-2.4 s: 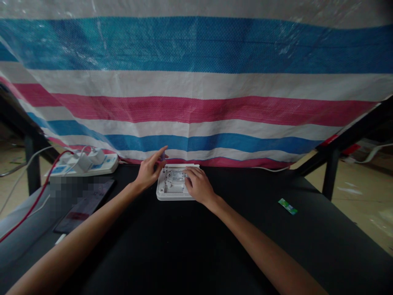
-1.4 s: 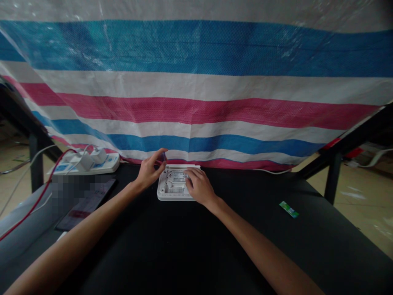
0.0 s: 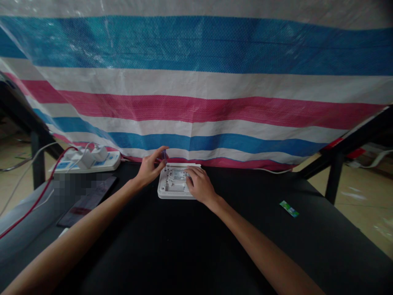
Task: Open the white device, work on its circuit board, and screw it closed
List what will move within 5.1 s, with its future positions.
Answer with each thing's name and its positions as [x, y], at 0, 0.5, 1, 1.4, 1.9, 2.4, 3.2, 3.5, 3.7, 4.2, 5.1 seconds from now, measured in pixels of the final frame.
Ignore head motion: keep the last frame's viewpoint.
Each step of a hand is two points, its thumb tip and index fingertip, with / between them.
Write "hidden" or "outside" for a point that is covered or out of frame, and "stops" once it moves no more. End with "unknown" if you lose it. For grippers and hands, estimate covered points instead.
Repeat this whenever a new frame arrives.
left hand: [166, 160]/[169, 148] [166, 160]/[170, 147] [170, 161]/[169, 149] [169, 161]/[170, 150] [170, 162]/[169, 150] [170, 163]/[169, 149] [169, 163]/[170, 149] [169, 163]/[170, 150] [167, 162]/[169, 148] [168, 162]/[168, 148] [166, 157]/[161, 142]

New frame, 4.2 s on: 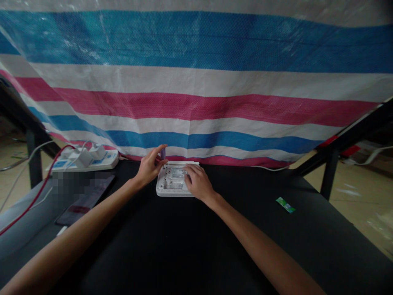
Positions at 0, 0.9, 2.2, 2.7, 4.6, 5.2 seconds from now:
purple-handled screwdriver: [163, 153] [158, 149] [159, 150] [159, 154] [151, 167] [151, 168]
metal screwdriver shaft with red collar: hidden hidden [173, 170] [160, 170] [147, 184] [147, 185]
left hand: [166, 160]/[167, 146] [164, 155]/[159, 140] [168, 156]/[158, 142] [166, 161]/[163, 147] [155, 173]/[155, 165] [153, 173]/[157, 165]
right hand: [186, 174]/[181, 169] [186, 175]/[181, 169] [176, 177]/[174, 181] [182, 176]/[177, 171] unknown

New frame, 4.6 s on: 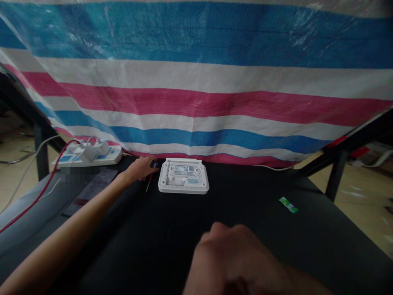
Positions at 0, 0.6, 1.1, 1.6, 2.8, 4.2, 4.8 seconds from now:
purple-handled screwdriver: [154, 163] [154, 164] [158, 155] [171, 163] [181, 174] stops
metal screwdriver shaft with red collar: [149, 180] [149, 181] [157, 168] [184, 173] [197, 175] [200, 165] [203, 163]
left hand: [158, 169]/[158, 162] [155, 169]/[159, 162] [164, 159]/[163, 154] [181, 164]/[172, 158] [183, 174]/[183, 177] [179, 175]/[182, 172] [179, 174]/[181, 172]

